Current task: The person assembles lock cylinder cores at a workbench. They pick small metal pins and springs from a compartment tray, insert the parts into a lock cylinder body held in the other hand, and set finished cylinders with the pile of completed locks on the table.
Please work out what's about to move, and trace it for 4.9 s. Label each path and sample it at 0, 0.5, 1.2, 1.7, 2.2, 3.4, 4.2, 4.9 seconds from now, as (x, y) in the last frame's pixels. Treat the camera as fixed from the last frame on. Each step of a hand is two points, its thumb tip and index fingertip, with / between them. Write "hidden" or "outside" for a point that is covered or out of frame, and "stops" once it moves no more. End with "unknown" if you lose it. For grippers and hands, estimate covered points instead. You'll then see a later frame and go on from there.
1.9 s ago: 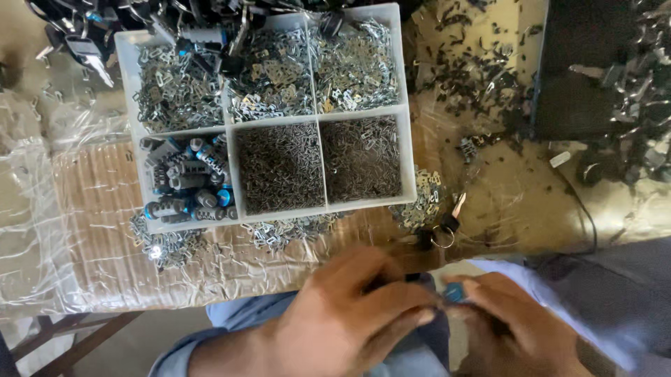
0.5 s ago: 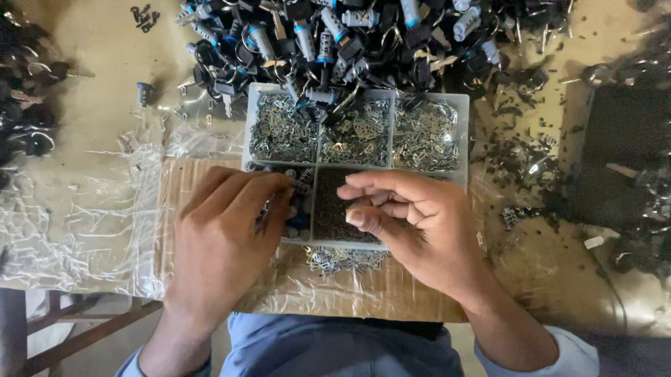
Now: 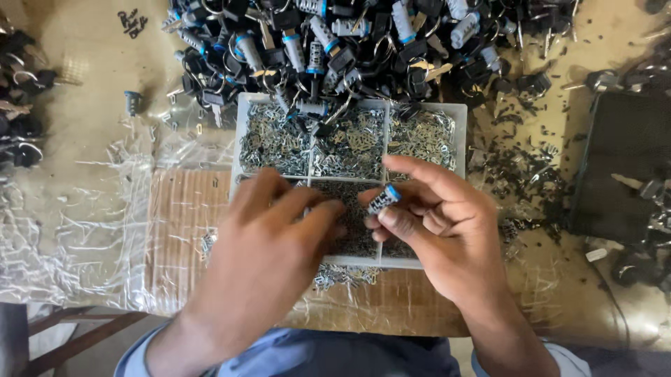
grey lock cylinder with blue cap: (384, 200) (391, 209) (388, 225) (386, 226) (387, 220) (391, 214) (393, 206) (395, 224)
left hand: (338, 224)/(341, 207) (356, 226)/(348, 215) (369, 232)/(365, 219) (366, 229)/(365, 219) (370, 230)/(361, 217) (363, 228)/(359, 216) (361, 226)/(352, 211) (374, 241)/(368, 227)
right hand: (390, 215)/(390, 165) (400, 210)/(398, 183) (389, 236)/(398, 212) (388, 234)/(397, 214) (388, 235)/(397, 212) (392, 227)/(406, 195) (393, 224)/(404, 190) (391, 238)/(402, 219)

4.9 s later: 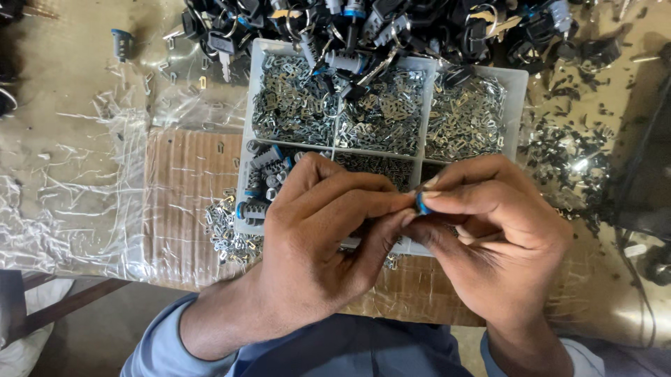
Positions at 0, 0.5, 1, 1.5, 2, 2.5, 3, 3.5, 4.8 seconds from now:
grey lock cylinder with blue cap: (421, 203) (432, 187) (424, 203) (429, 193) (423, 203) (424, 198) (430, 198) (429, 188) (489, 329)
left hand: (401, 222)/(397, 206) (393, 198)/(384, 195) (392, 216)/(393, 196) (375, 196)/(378, 179) (394, 216)/(391, 197) (398, 209)/(385, 191) (403, 213)/(395, 198) (378, 195)/(376, 178) (360, 342)/(363, 343)
right hand: (416, 218)/(431, 199) (426, 204)/(449, 172) (425, 209)/(438, 192) (429, 209)/(451, 176) (426, 214)/(439, 194) (426, 207)/(442, 174) (434, 210)/(449, 183) (420, 205)/(441, 167) (475, 342)/(509, 322)

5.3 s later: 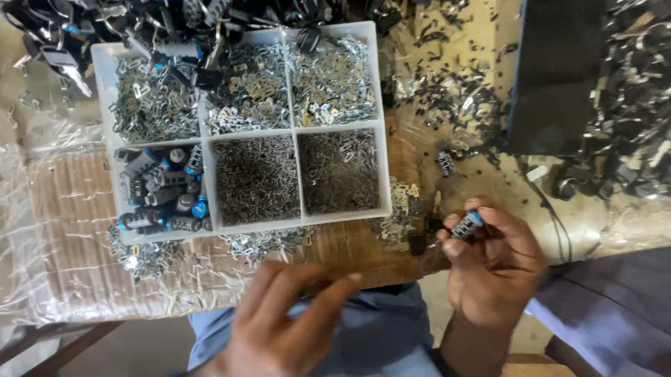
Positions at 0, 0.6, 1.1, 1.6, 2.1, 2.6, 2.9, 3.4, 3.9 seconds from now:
grey lock cylinder with blue cap: (468, 224) (382, 307) (313, 341) (341, 319) (319, 347) (356, 333) (360, 326) (349, 319) (398, 332)
left hand: (324, 293)/(345, 270) (236, 316)/(238, 297) (233, 316)/(222, 295) (318, 332)/(306, 324) outside/(290, 368) (290, 312)/(290, 277) (294, 310)/(296, 311) (337, 336)/(341, 326) (359, 278)/(347, 235)
right hand: (450, 244)/(482, 218) (379, 335)/(390, 278) (312, 363)/(312, 324) (340, 338)/(347, 302) (334, 359)/(322, 336) (348, 350)/(358, 311) (351, 350)/(365, 305) (346, 343)/(356, 306) (389, 352)/(408, 319)

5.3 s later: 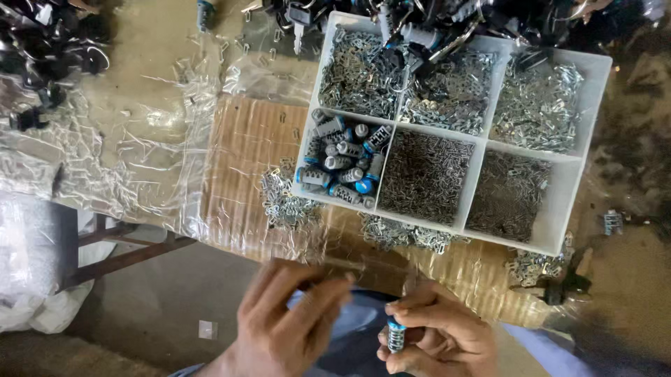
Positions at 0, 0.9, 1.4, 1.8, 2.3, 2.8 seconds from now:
grey lock cylinder with blue cap: (396, 334) (415, 328) (417, 330) (416, 330) (448, 349) (445, 346)
small metal lock wafer: hidden (382, 337) (415, 326) (417, 327) hidden hidden
left hand: (352, 300)/(347, 263) (370, 327)/(368, 320) (411, 336)/(408, 329) (418, 329)/(415, 318) (412, 313)/(424, 280) (387, 318)/(387, 314)
right hand: (395, 348)/(402, 310) (403, 347)/(424, 309) (403, 349)/(424, 317) (406, 350)/(424, 316) (431, 362)/(455, 332) (429, 366)/(458, 333)

